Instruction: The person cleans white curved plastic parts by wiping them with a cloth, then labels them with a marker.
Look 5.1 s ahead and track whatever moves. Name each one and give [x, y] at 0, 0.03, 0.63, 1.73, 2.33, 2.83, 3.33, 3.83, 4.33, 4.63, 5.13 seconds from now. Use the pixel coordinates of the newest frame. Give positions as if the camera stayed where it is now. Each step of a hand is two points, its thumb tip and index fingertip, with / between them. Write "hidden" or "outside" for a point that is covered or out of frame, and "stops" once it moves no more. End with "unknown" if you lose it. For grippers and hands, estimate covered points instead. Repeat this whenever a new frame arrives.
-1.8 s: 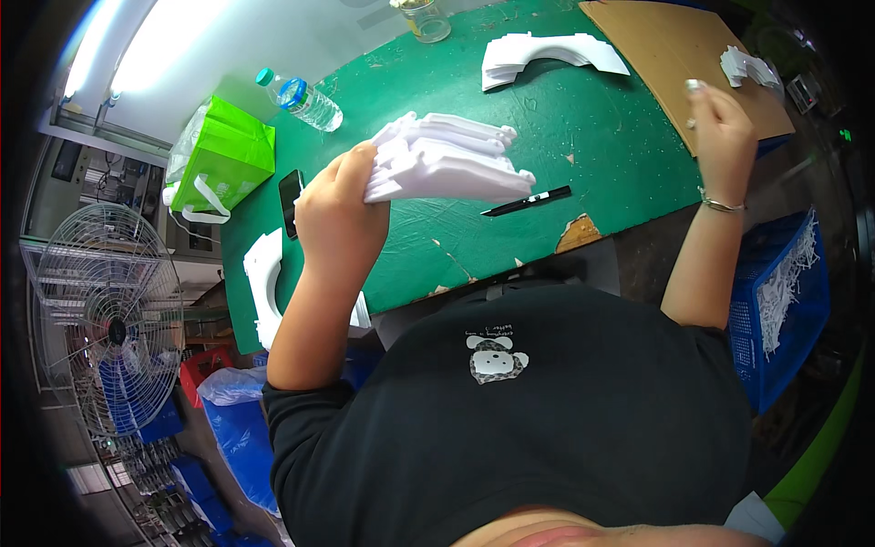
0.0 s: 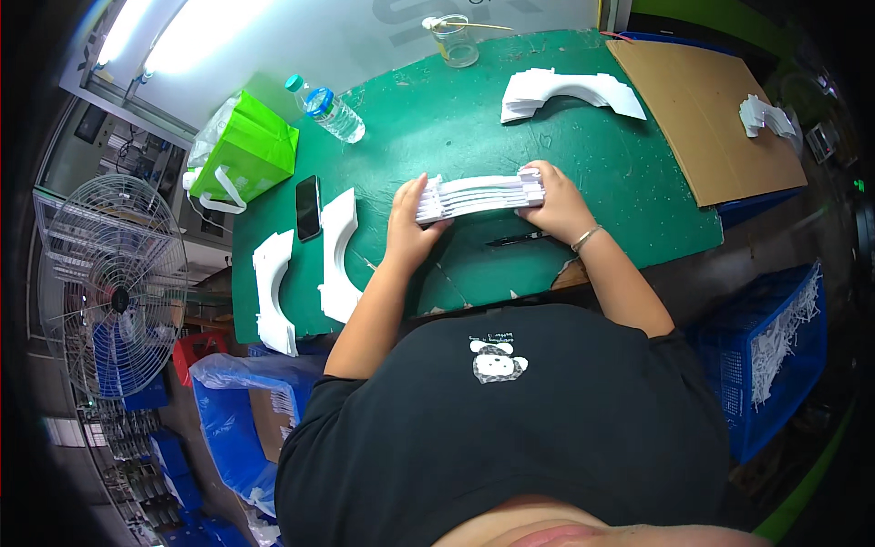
stack of white curved plastic parts: [479, 194] [481, 193] [643, 144] [805, 286] [798, 270] [787, 258] [775, 246] [782, 247] [770, 234] [736, 212] [539, 147]
black pen-shaped tool: [518, 239] [518, 239] [518, 239] [518, 239] [518, 239] [520, 237] [493, 226] stops
left hand: [446, 223]/[421, 175] [447, 224]/[421, 176] [426, 178]/[387, 167] [673, 244]/[683, 210] [630, 225]/[610, 183] [602, 211]/[567, 170] [599, 216]/[567, 169] [642, 330]/[668, 319] [633, 360]/[643, 351] [629, 318]/[631, 309] [441, 281]/[420, 257]
right hand: [523, 208]/[529, 171] [523, 209]/[530, 172] [661, 208]/[661, 180] [769, 336]/[772, 299] [765, 322]/[766, 289] unknown

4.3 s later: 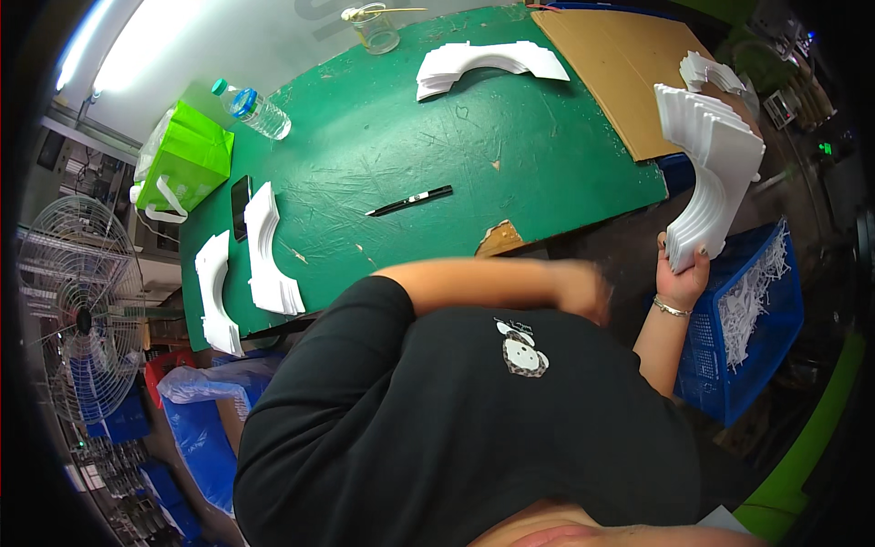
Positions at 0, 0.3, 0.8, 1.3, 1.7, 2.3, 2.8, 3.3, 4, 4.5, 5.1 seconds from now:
stack of white curved plastic parts: [716, 174] [673, 155] [444, 115] [364, 125] stops
stack of white curved plastic parts: [711, 71] [711, 71] [711, 71] [711, 71] [711, 71] [714, 74] [689, 64] [622, 63] [616, 85] [557, 58] [374, 158]
left hand: [585, 329]/[596, 318] [569, 282]/[570, 273] [367, 265]/[344, 243] unknown
right hand: [704, 250]/[700, 218] [680, 233]/[678, 205] [515, 137]/[514, 124] [405, 114]/[426, 102] [540, 52]/[543, 54] [681, 83]/[705, 71] [663, 87]/[675, 66] [637, 51]/[641, 37] [631, 105]/[627, 89] [586, 80]/[580, 62] [405, 158]/[398, 146]

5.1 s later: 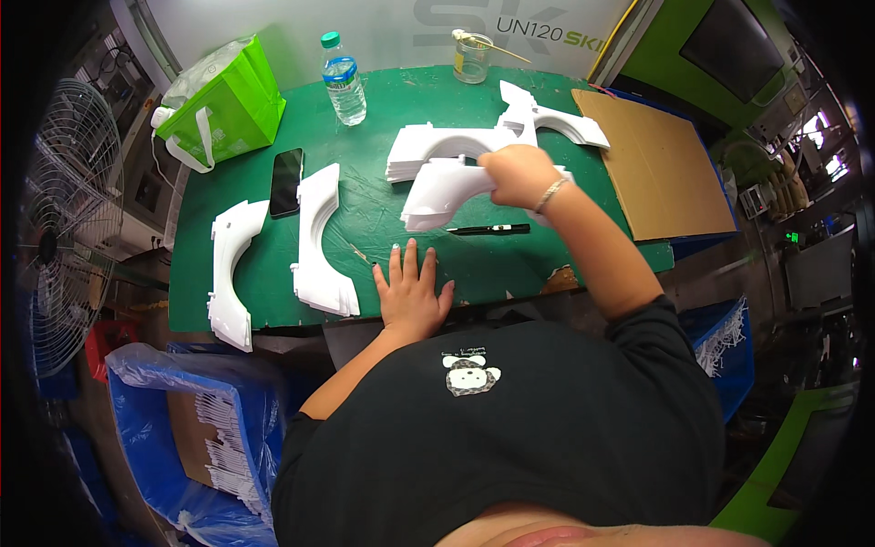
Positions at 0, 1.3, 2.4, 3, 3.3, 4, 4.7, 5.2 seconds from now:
black pen-shaped tool: [489, 230] [489, 230] [489, 230] [489, 230] [489, 230] [512, 273] [540, 265] [540, 265]
white curved plastic part: [524, 116] [524, 116] [549, 104] [558, 121] stops
left hand: [447, 285]/[430, 250] [447, 281]/[430, 247] [445, 294]/[428, 257] [444, 295]/[427, 258] [444, 293]/[427, 256] [360, 373]/[356, 372] [341, 405]/[328, 395] [350, 410]/[341, 405]
right hand: [500, 190]/[497, 177] [686, 316]/[695, 310] [588, 132]/[584, 132] [604, 112]/[615, 114] [575, 157]/[576, 154] [519, 275]/[510, 269] [496, 197]/[502, 191] [457, 166]/[458, 162]

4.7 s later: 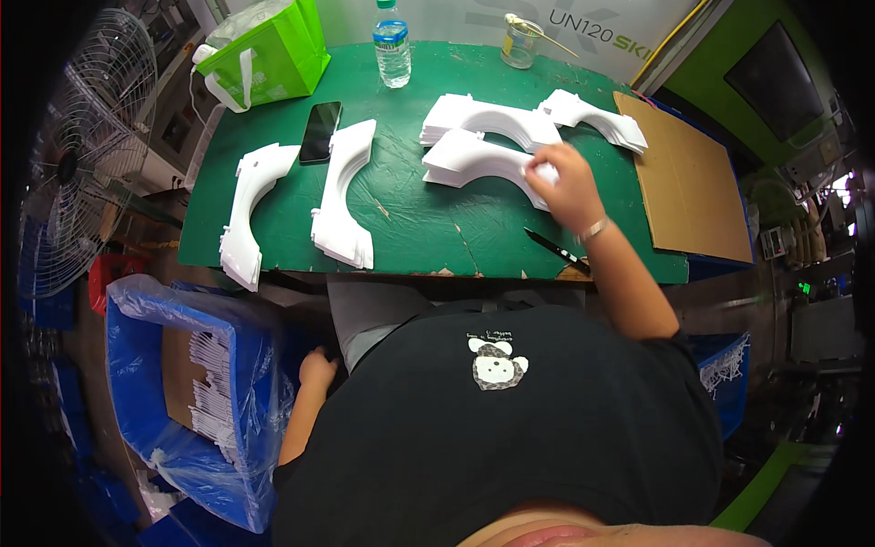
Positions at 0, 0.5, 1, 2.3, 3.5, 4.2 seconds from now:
black pen-shaped tool: [559, 252] [559, 252] [559, 252] [559, 252] [556, 244] [563, 230]
left hand: [336, 363]/[324, 351] [344, 370]/[336, 364] [342, 359]/[336, 353] [345, 328]/[340, 316] [346, 317]/[344, 306] [483, 177]/[473, 130]
right hand: [528, 174]/[534, 169] [492, 141]/[494, 138] [498, 131]/[501, 131] [694, 144]/[692, 147] [556, 253]/[557, 241] [549, 239]/[547, 228]

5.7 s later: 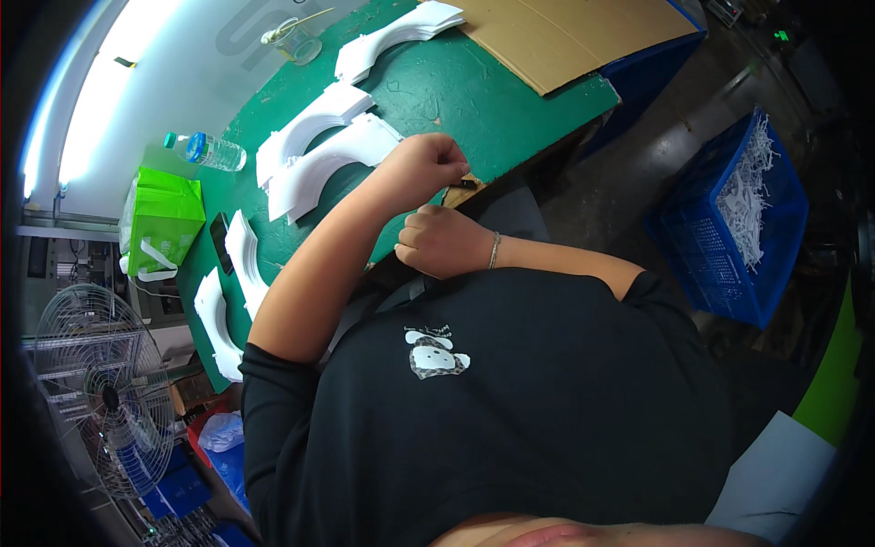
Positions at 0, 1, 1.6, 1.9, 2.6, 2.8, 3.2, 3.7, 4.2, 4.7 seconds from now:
black pen-shaped tool: [462, 185] [462, 185] [381, 187] [377, 203] [380, 224] [386, 247] [372, 222] [363, 188] [326, 192] [316, 257]
white curved plastic part: hidden [335, 147] [316, 125] [319, 133] [270, 188] [266, 199] [307, 199] [311, 209] [334, 231] [325, 248]
left hand: [468, 174]/[457, 172] [297, 188]/[264, 168] [302, 173]/[256, 164] [296, 180]/[289, 164] [250, 267]/[234, 249] [250, 282]/[235, 264] [266, 286]/[247, 270] [270, 298]/[249, 285] [290, 309]/[274, 290] [254, 321]/[259, 275]
right hand: [416, 258]/[423, 254] [420, 224]/[414, 216] [421, 177]/[409, 168] [424, 181]/[412, 169] [417, 193]/[426, 179] [433, 228]/[421, 194] [407, 186]/[408, 188] [398, 162]/[402, 174] [370, 155]/[373, 171] [381, 220]/[376, 215]

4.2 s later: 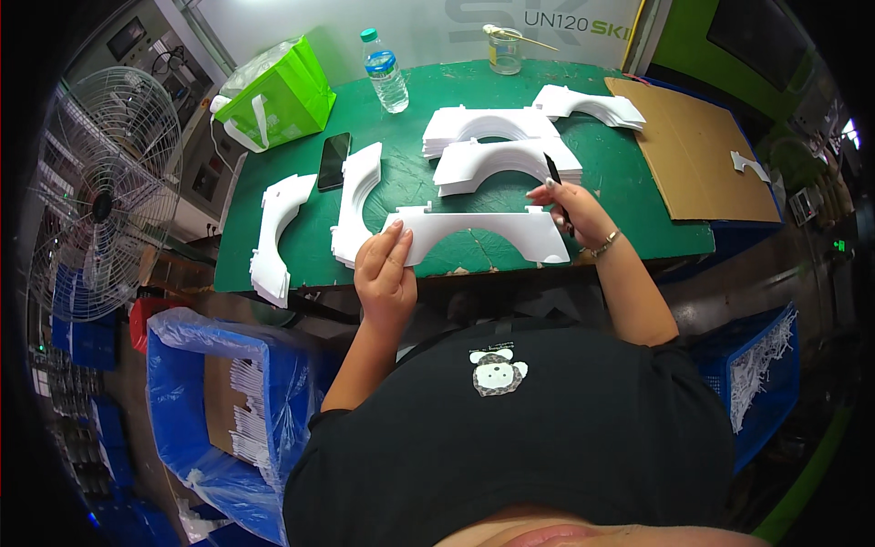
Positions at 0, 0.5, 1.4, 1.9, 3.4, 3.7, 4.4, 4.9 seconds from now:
black pen-shaped tool: [558, 186] [578, 229] [520, 246] [519, 244] [544, 258] [533, 273] [553, 253] [527, 252]
white curved plastic part: [474, 222] [473, 228] [495, 272] [497, 271] [501, 309] [497, 303] [490, 286] [428, 197]
left hand: [399, 259]/[408, 230] [376, 243]/[404, 207] [466, 271]/[482, 259] [469, 270]/[485, 262] [485, 313]/[501, 295] [484, 307]/[498, 294] [459, 290]/[472, 271] [458, 207]/[468, 204]
right hand: [547, 184]/[535, 197] [546, 238]/[537, 231] [525, 252]/[513, 230] [524, 243]/[521, 223] [531, 259]/[526, 256] [539, 271]/[530, 273] [548, 260]/[539, 259] [505, 268]/[508, 262]

